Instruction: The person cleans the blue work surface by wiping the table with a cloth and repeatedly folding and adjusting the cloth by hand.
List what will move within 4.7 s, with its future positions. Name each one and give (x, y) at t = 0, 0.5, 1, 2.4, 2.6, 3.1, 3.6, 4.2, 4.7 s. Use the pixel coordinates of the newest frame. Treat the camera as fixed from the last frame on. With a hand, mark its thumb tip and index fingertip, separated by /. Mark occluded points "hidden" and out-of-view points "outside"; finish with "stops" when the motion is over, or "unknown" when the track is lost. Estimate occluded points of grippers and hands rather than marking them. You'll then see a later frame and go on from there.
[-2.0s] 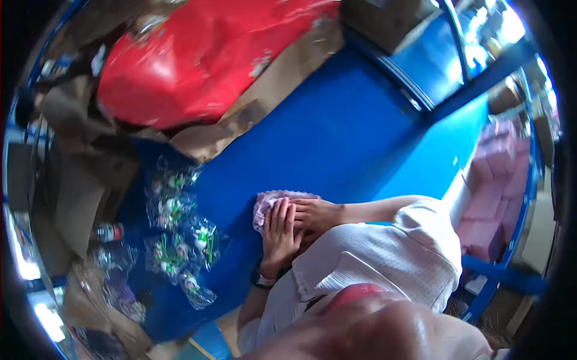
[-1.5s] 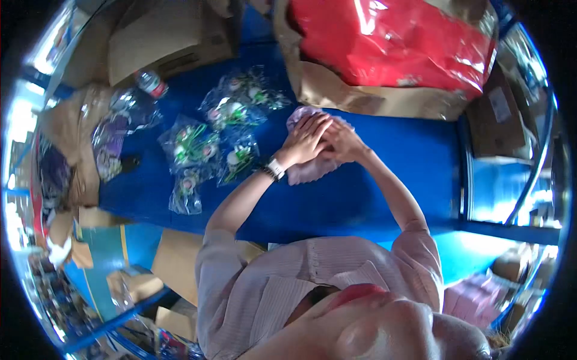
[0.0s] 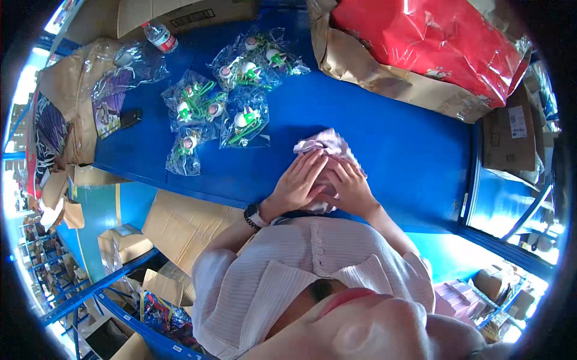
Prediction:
pink cleaning cloth: (326, 166) (319, 174) (332, 107) (326, 147) (321, 168) (444, 147) (410, 154) (447, 159) (362, 140)
left hand: (323, 180)/(326, 152) (301, 144)/(298, 136) (310, 125)/(312, 119) (283, 170)/(279, 151) (284, 174)/(280, 156) (285, 169)/(279, 151) unknown
right hand: (323, 190)/(322, 161) (327, 143)/(327, 130) (365, 132)/(361, 125) (306, 156)/(306, 130) (317, 173)/(318, 149) (456, 134)/(464, 129) (400, 141)/(400, 132) (454, 139)/(465, 136) (342, 131)/(349, 119)

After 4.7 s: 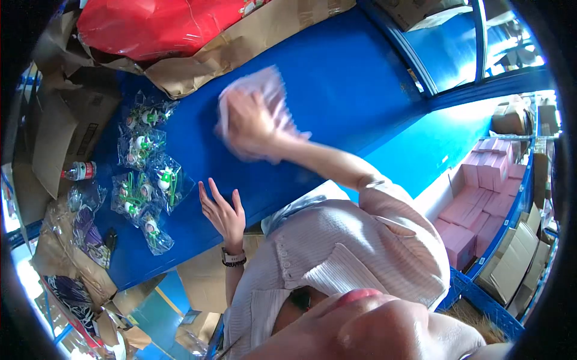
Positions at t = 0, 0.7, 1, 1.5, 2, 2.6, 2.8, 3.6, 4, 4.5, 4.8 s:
pink cleaning cloth: (255, 115) (358, 77) (384, 94) (265, 157) (399, 117) (313, 170) (298, 164) (223, 199) (315, 109) (297, 94) (204, 174)
bagged green and white toy: (167, 182) (167, 182) (167, 182) (167, 182) (167, 182) (167, 182) (167, 182) (167, 182) (167, 182) (167, 182) (150, 185)
left hand: (233, 192)/(213, 181) (226, 197)/(210, 187) (223, 198)/(206, 189) (223, 198)/(207, 189) (226, 199)/(213, 189) (227, 199)/(214, 189) (222, 201)/(210, 192) (202, 211)/(190, 203) (201, 209)/(186, 202) (183, 143)/(170, 130) (170, 135)/(156, 127)
right hand: (231, 125)/(230, 110) (365, 64)/(376, 53) (393, 89)/(408, 84) (253, 176)/(251, 145) (410, 109)/(426, 108) (309, 178)/(313, 159) (301, 161)/(309, 154) (210, 217)/(197, 196) (306, 94)/(312, 69) (271, 102)/(276, 81) (194, 188)/(179, 165)

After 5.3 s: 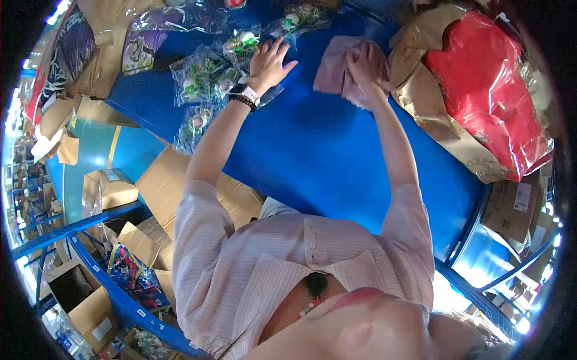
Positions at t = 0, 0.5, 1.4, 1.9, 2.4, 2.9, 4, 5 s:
pink cleaning cloth: (352, 70) (350, 39) (352, 33) (329, 74) (354, 36) (331, 62) (313, 95) (308, 92)
bagged green and white toy: (266, 93) (271, 89) (268, 65) (268, 65) (268, 65) (268, 65) (238, 49) (239, 51)
bagged green and white toy: (291, 22) (289, 20) (279, 20) (278, 22) (259, 20) (260, 15) stops
left hand: (296, 60)/(288, 45) (304, 52)/(297, 39) (323, 69)/(317, 58) (325, 40)/(327, 33) (306, 37)/(297, 25) (284, 118)/(277, 92) (260, 89)/(246, 70) (257, 86)/(244, 69)
right hand: (346, 55)/(362, 44) (334, 26)/(338, 21) (341, 18)/(353, 11) (311, 59)/(320, 43) (348, 17)/(357, 17) (319, 49)/(335, 37) (304, 103)/(304, 80) (287, 98)/(291, 72)

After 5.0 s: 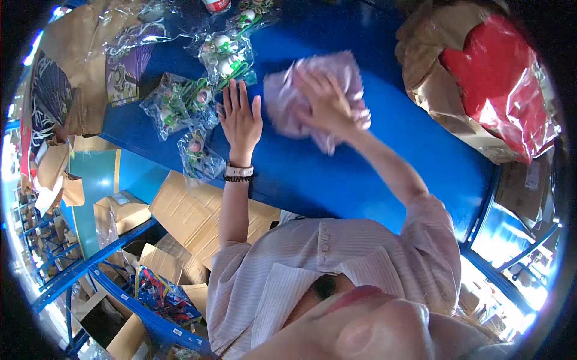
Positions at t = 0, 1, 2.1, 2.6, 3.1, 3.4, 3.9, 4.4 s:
pink cleaning cloth: (316, 99) (312, 132) (444, 167) (327, 154) (469, 191) (462, 180) (323, 163) (458, 207)
right hand: (294, 108)/(294, 79) (289, 131)/(295, 98) (430, 159)/(445, 152) (314, 160)/(320, 132) (477, 190)/(484, 192) (461, 161)/(475, 164) (298, 175)/(306, 142) (465, 205)/(477, 203)

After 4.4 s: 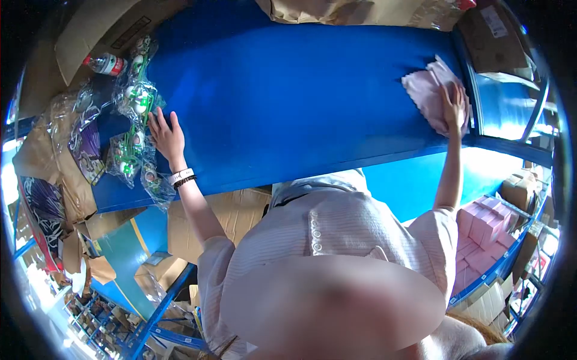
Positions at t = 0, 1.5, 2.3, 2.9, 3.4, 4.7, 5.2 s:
pink cleaning cloth: (436, 97) (439, 78) (245, 141) (440, 71) (281, 96) (344, 64) (262, 140)
right hand: (442, 90)/(454, 82) (420, 98)/(430, 83) (240, 160)/(225, 132) (439, 62)/(449, 56) (258, 112)/(255, 83) (322, 60)/(330, 40) (259, 157)/(241, 132)

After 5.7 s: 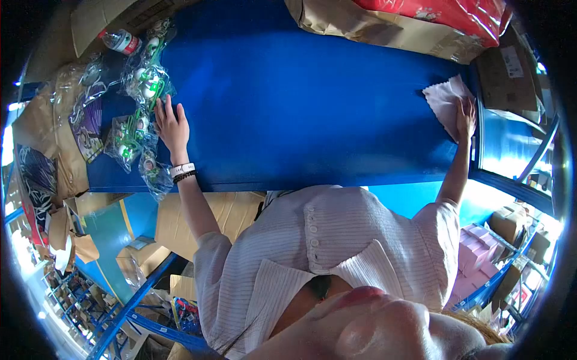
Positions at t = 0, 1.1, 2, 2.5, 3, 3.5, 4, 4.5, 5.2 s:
pink cleaning cloth: (451, 106) (340, 94) (447, 104) (263, 150) (460, 109) (328, 92) (291, 142) (451, 93) (365, 91)
right hand: (455, 100)/(466, 97) (339, 83)/(341, 61) (440, 89)/(455, 88) (258, 177)/(239, 152) (445, 119)/(455, 113) (307, 109)/(303, 85) (294, 160)/(271, 143) (439, 87)/(447, 74) (345, 97)/(343, 69)

